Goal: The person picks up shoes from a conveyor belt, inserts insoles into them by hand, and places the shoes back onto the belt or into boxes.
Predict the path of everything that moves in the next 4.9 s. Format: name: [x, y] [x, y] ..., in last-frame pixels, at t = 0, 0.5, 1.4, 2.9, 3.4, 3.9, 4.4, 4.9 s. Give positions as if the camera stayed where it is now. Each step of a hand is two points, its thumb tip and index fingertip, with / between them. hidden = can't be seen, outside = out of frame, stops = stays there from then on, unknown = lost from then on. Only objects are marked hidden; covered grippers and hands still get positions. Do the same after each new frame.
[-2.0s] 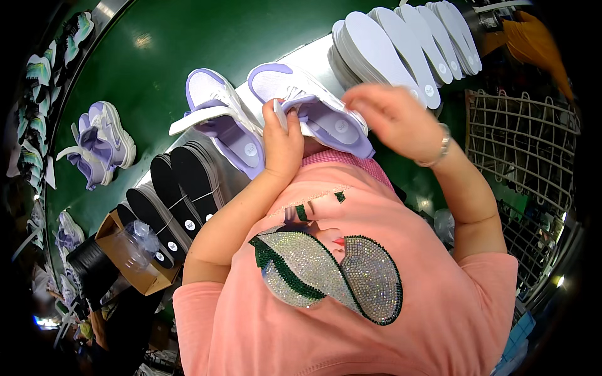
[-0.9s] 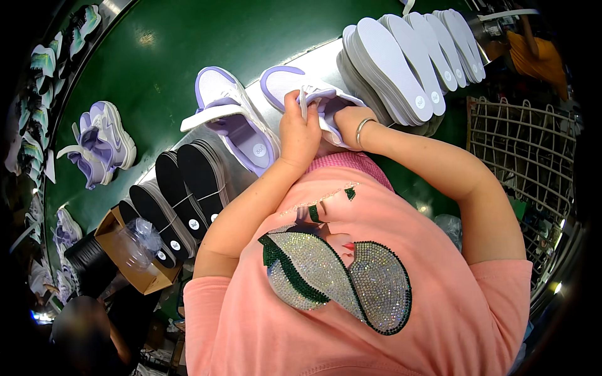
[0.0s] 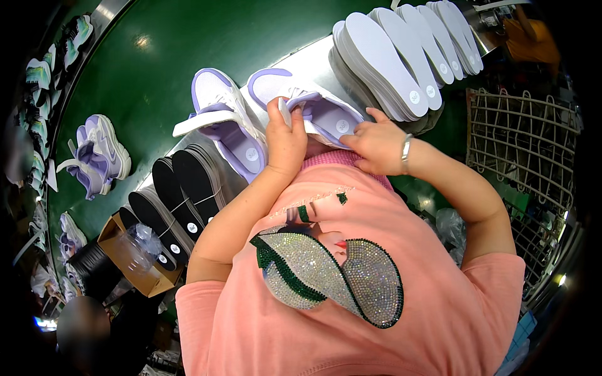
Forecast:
white and lavender sneaker: [229, 122] [229, 122] [229, 122] [223, 105] [175, 73] [147, 77] stops
white and lavender sneaker: [305, 106] [306, 104] [301, 103] [289, 98] [229, 62] [183, 50] stops
pale lavender insole: [333, 120] [329, 118] [320, 120] [312, 115] [247, 77] [185, 49] stops
left hand: [298, 109]/[284, 98] [298, 109]/[289, 99] [297, 106]/[285, 96] [271, 134]/[230, 113] [204, 76]/[174, 63] [267, 105]/[248, 91] [268, 119]/[252, 104] [272, 116]/[254, 102]
right hand: [363, 158]/[350, 146] [353, 148]/[340, 132] [336, 147]/[329, 116] [327, 110]/[326, 100] [329, 72]/[320, 62] outside outside outside

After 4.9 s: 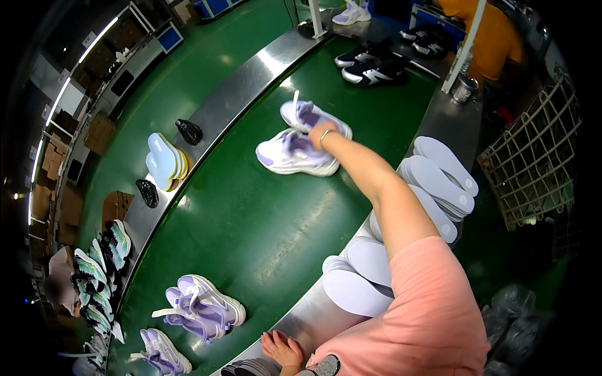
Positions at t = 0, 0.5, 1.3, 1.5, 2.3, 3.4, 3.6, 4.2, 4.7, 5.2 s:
white and lavender sneaker: [295, 155] [224, 301] [285, 349] [287, 343] stops
white and lavender sneaker: [315, 120] [227, 260] [297, 326] stops
pale lavender insole: hidden hidden [440, 169] [440, 169] [440, 169] [453, 148] [449, 145] [447, 155] [453, 149] [444, 157]
left hand: [291, 340]/[274, 333] [272, 338]/[241, 332] [265, 341]/[267, 337] [256, 340]/[262, 332] [248, 350]/[253, 340] stops
right hand: [316, 143]/[316, 141] [259, 300]/[264, 292] [293, 366]/[284, 364] [280, 350]/[267, 348] [420, 197]/[423, 183] [448, 162]/[460, 145] [445, 161]/[456, 141] [446, 168]/[450, 143] [449, 161]/[456, 137] [442, 165]/[445, 141]

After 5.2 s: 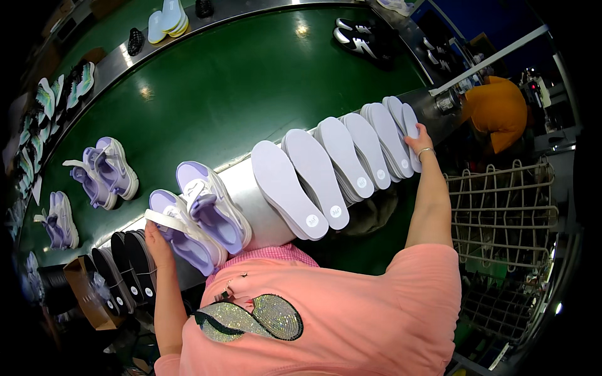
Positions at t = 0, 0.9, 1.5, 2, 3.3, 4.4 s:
white and lavender sneaker: [187, 232] [188, 227] [189, 222] [181, 221] [182, 216] [181, 221]
pale lavender insole: [411, 132] [349, 166] [214, 250] [195, 242] hidden [201, 232]
left hand: [149, 222]/[156, 214] [158, 220]/[164, 211] [169, 210]/[174, 211] [163, 207]/[168, 212] [179, 229]/[167, 205] [179, 232]/[171, 210]
right hand: [406, 139]/[418, 123] [342, 184]/[363, 161] [229, 262]/[230, 256] [210, 255]/[213, 246] [205, 239]/[206, 232] [215, 256]/[220, 249]

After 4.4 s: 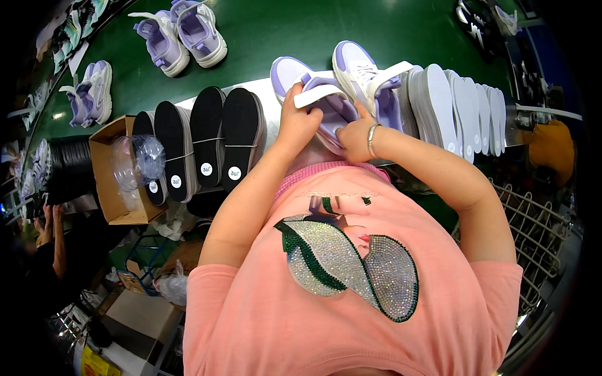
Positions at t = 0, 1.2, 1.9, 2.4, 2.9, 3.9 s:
white and lavender sneaker: [312, 102] [309, 96] [309, 86] stops
white and lavender sneaker: [369, 88] [369, 88] [371, 95] [364, 98] stops
pale lavender insole: [335, 120] [320, 114] [318, 104] stops
pale lavender insole: hidden hidden [468, 101] [389, 137] [385, 117] [378, 108]
left hand: [314, 110]/[311, 84] [293, 107]/[292, 81] [382, 83]/[370, 74] [374, 87]/[364, 84] stops
right hand: [349, 151]/[351, 146] [332, 128]/[329, 123] [467, 122]/[474, 124] [384, 130]/[386, 129] [392, 136]/[393, 132] [382, 129]/[382, 125]

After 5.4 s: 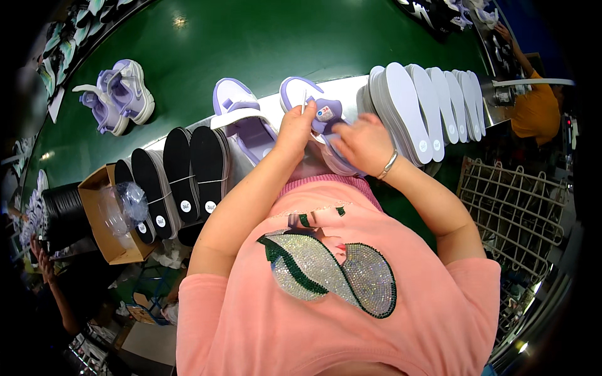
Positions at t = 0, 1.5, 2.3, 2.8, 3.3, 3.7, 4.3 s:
white and lavender sneaker: [245, 120] [245, 120] [260, 118] [260, 120] [261, 116] [267, 113] [268, 111]
white and lavender sneaker: [320, 122] [332, 120] [328, 121] [321, 121] [312, 109] stops
pale lavender insole: [256, 140] [256, 140] [272, 145] [270, 142] [272, 132] [278, 132] [281, 147]
pale lavender insole: [334, 143] [354, 141] [347, 143] [340, 142] hidden hidden hidden
left hand: [312, 100]/[322, 109] [194, 169]/[174, 160] [265, 152]/[243, 127] [270, 153]/[243, 135] [270, 141]/[254, 131] [276, 143]/[255, 130] [272, 152]/[245, 124]
right hand: [339, 142]/[338, 133] [353, 136]/[349, 126] [349, 134]/[344, 125] [354, 130]/[357, 110] [298, 173]/[280, 155] [305, 165]/[298, 159] [305, 170]/[298, 156]

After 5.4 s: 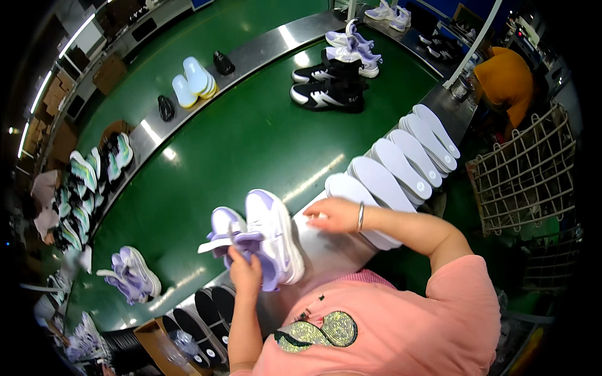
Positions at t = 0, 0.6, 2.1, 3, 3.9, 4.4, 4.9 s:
white and lavender sneaker: [230, 240] [182, 222] stops
white and lavender sneaker: [273, 239] [205, 201] stops
black and silver sneaker: [327, 96] [326, 95] [285, 271] [279, 274] [268, 290] stops
left hand: [251, 255]/[229, 245] [282, 254]/[267, 243] [296, 265]/[296, 275] [288, 249]/[283, 242] [279, 254]/[279, 252] [180, 337]/[179, 333] [174, 365]/[166, 369]
right hand: [310, 223]/[307, 217] [353, 89]/[351, 83] [326, 285]/[325, 273] [322, 289]/[327, 278] [303, 255]/[303, 260] [306, 292]/[301, 283] [311, 296]/[303, 283]

